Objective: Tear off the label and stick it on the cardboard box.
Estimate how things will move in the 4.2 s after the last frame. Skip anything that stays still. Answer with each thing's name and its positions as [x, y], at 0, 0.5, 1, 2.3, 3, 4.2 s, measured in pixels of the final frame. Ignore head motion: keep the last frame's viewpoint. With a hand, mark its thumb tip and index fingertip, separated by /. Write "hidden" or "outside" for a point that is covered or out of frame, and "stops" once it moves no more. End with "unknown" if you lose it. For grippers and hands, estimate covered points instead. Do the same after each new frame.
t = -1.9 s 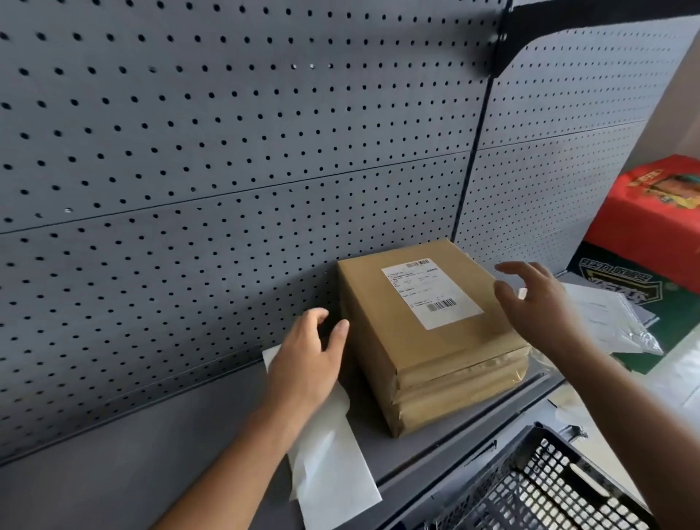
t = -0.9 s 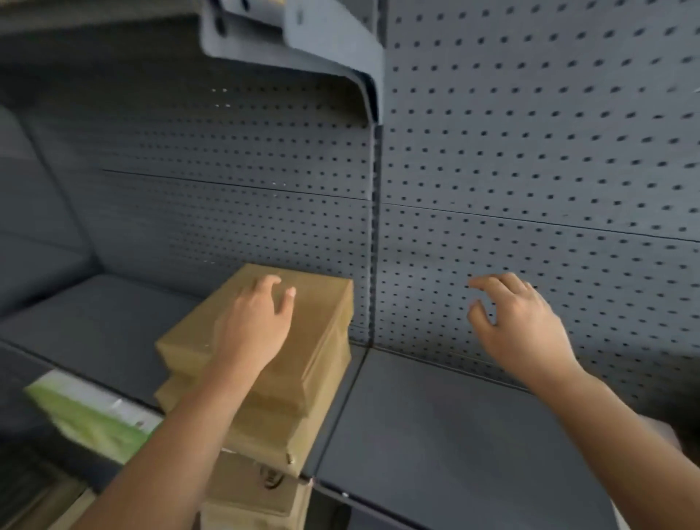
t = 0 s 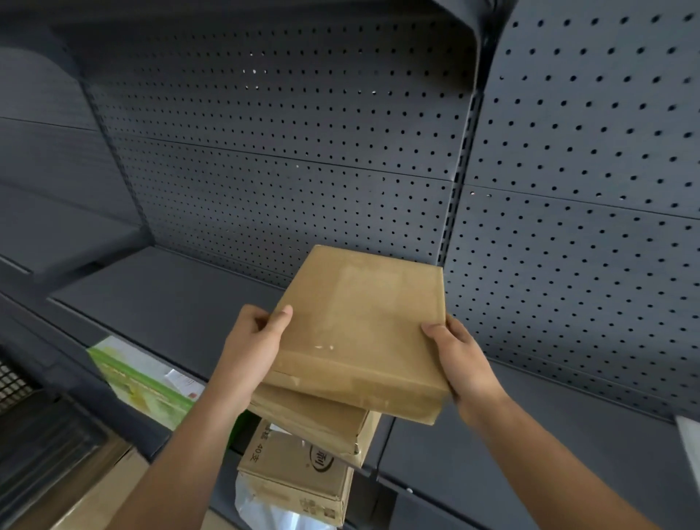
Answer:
brown cardboard box: [361, 328] [549, 384] [589, 435] stops
white strip of label backing paper: [690, 448] [690, 448] [690, 448] outside outside outside
left hand: [285, 302]/[278, 321] [482, 362]/[464, 358] [531, 413]/[501, 389] outside outside outside
right hand: [426, 324]/[425, 310] [674, 408]/[664, 386] outside outside outside outside

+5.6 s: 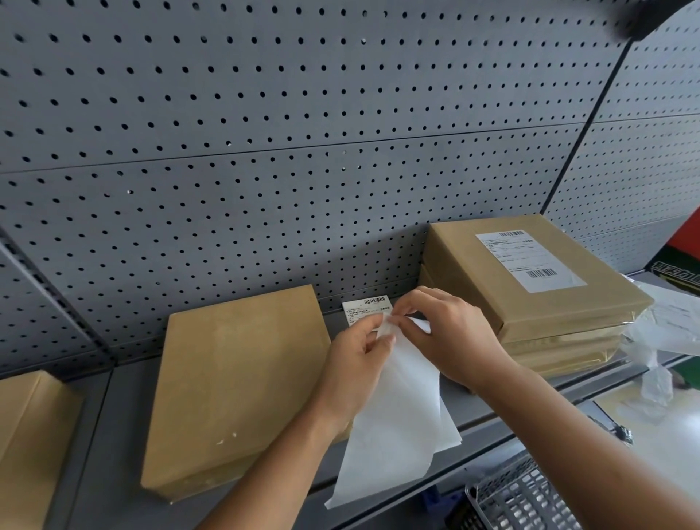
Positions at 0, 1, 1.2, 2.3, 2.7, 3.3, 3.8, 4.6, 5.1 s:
white strip of label backing paper: [396, 404] [399, 411] [401, 414] [402, 407] [420, 410] [432, 392] [441, 391] [425, 394] [443, 402]
white shipping label with barcodes: hidden hidden hidden hidden hidden hidden hidden [420, 293] [434, 272]
left hand: [390, 332]/[395, 311] [388, 340]/[400, 322] [387, 341]/[402, 323] [387, 326]/[396, 325] [390, 317]/[406, 323] [398, 336]/[401, 347] [402, 313]/[412, 318] [397, 322]/[408, 321] [418, 380]/[423, 390]
right hand: [394, 317]/[397, 316] [398, 321]/[394, 327] [399, 320]/[397, 326] [403, 307]/[405, 311] [399, 312]/[402, 314] [438, 286]/[436, 297] [422, 291]/[422, 295] [443, 293]/[437, 300] [461, 230]/[454, 231]

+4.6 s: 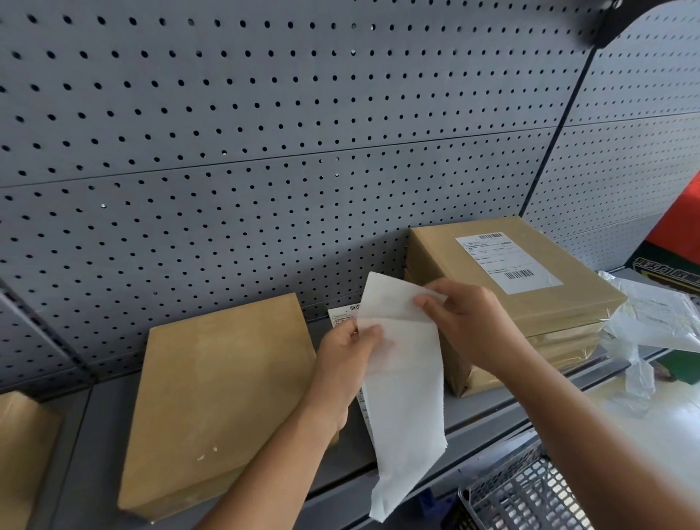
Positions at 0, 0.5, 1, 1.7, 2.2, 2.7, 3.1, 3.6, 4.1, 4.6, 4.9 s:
white strip of label backing paper: [402, 399] [420, 406] [400, 418] [391, 385] stops
white shipping label with barcodes: [399, 297] [411, 277] [396, 257] [295, 340] [226, 363] [215, 361] [224, 364] [232, 372] [230, 378] [230, 371] [214, 363]
left hand: [377, 327]/[389, 326] [401, 384]/[406, 394] [385, 351]/[376, 345] [273, 325]/[287, 323] [203, 348]/[219, 342] [187, 354]/[203, 366] [197, 359]/[183, 353] [205, 366]/[186, 358] [218, 353]/[218, 319] [192, 361]/[184, 328] [214, 384]/[214, 340]
right hand: [421, 297]/[416, 304] [435, 234]/[429, 235] [425, 254]/[413, 248] [350, 384]/[339, 328] [262, 334]/[257, 350] [250, 338]/[249, 352] [254, 342]/[254, 345] [259, 347]/[263, 334] [226, 346]/[225, 332] [250, 344]/[259, 315] [199, 389]/[215, 344]

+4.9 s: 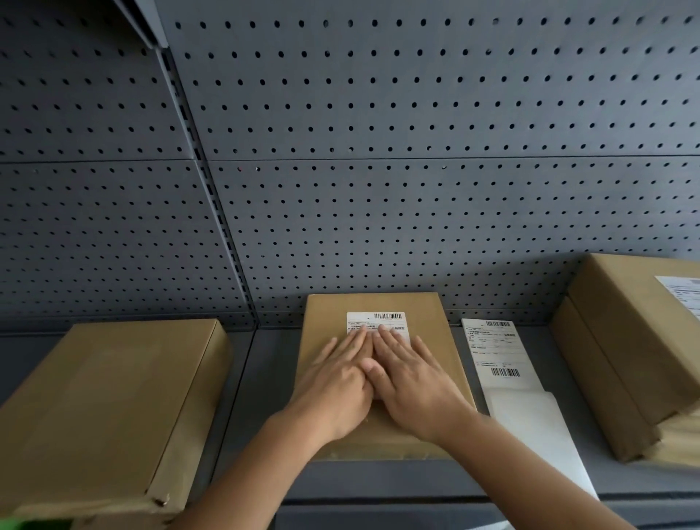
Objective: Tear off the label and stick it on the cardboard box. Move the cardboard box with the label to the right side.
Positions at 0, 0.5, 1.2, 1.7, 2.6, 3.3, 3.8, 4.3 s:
brown cardboard box: [381, 374] [381, 374] [381, 374] [389, 380] outside outside outside outside
white shipping label with barcodes: [376, 344] [382, 357] stops
left hand: [370, 363]/[372, 322] [346, 371]/[333, 330] [331, 401]/[309, 356] [322, 400]/[324, 394] outside outside [464, 249]/[439, 232] [88, 360]/[84, 349]
right hand: [370, 365]/[372, 326] [408, 373]/[423, 332] [442, 410]/[459, 364] [463, 402]/[456, 392] outside outside outside [331, 308]/[332, 289]

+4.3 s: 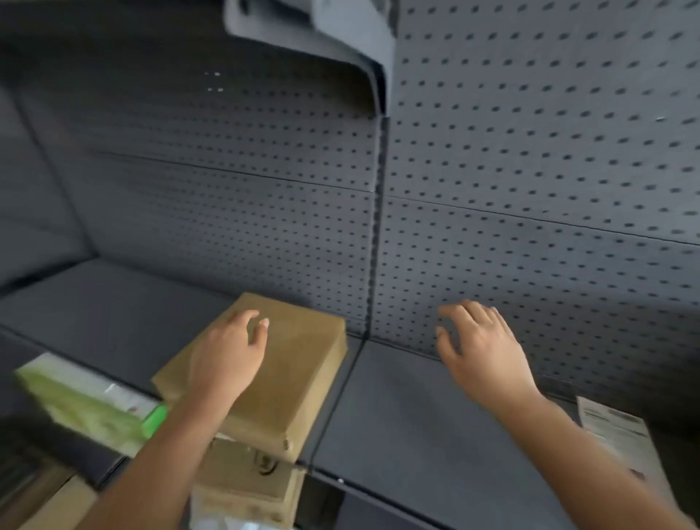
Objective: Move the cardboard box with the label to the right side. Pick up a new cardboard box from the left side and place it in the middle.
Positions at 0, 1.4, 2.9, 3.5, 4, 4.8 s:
brown cardboard box: [262, 369] [452, 395] [489, 430] stops
white strip of label backing paper: [626, 448] [626, 448] outside outside outside outside
left hand: [263, 320]/[256, 312] [388, 369]/[377, 358] [623, 448]/[613, 419] [687, 449]/[667, 478] outside/[696, 480] outside
right hand: [445, 334]/[448, 319] [527, 402]/[533, 384] [653, 521]/[640, 488] outside outside outside

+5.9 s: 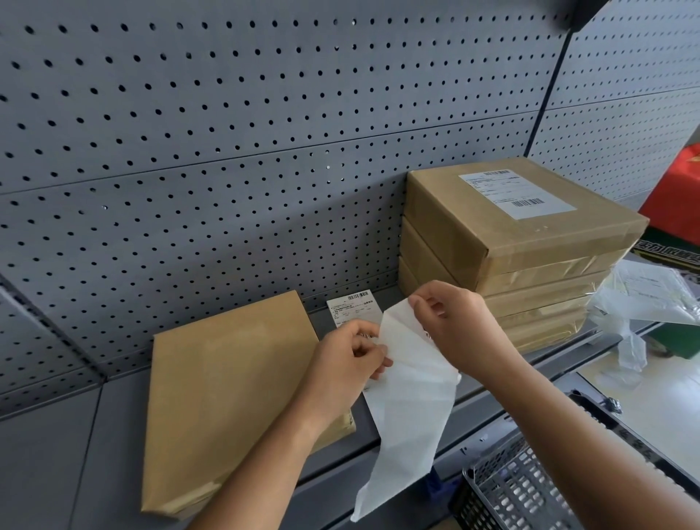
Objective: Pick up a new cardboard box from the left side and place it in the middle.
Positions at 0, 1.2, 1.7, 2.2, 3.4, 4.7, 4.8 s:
white strip of label backing paper: [410, 399] [422, 393] [413, 403] [405, 406] [399, 392] [373, 409] [373, 409]
white shipping label with barcodes: hidden hidden [409, 291] [410, 271] [390, 260] [243, 358] [241, 360]
left hand: [382, 344]/[387, 335] [397, 318]/[404, 333] [388, 310]/[395, 325] [406, 336]/[411, 335] [349, 302]/[347, 306] [206, 358]/[222, 358] [205, 362]/[220, 361]
right hand: [412, 298]/[408, 306] [411, 288]/[413, 298] [421, 305]/[422, 308] [429, 255]/[428, 262] [411, 269]/[401, 265] [273, 337]/[273, 351] [271, 340]/[270, 354]

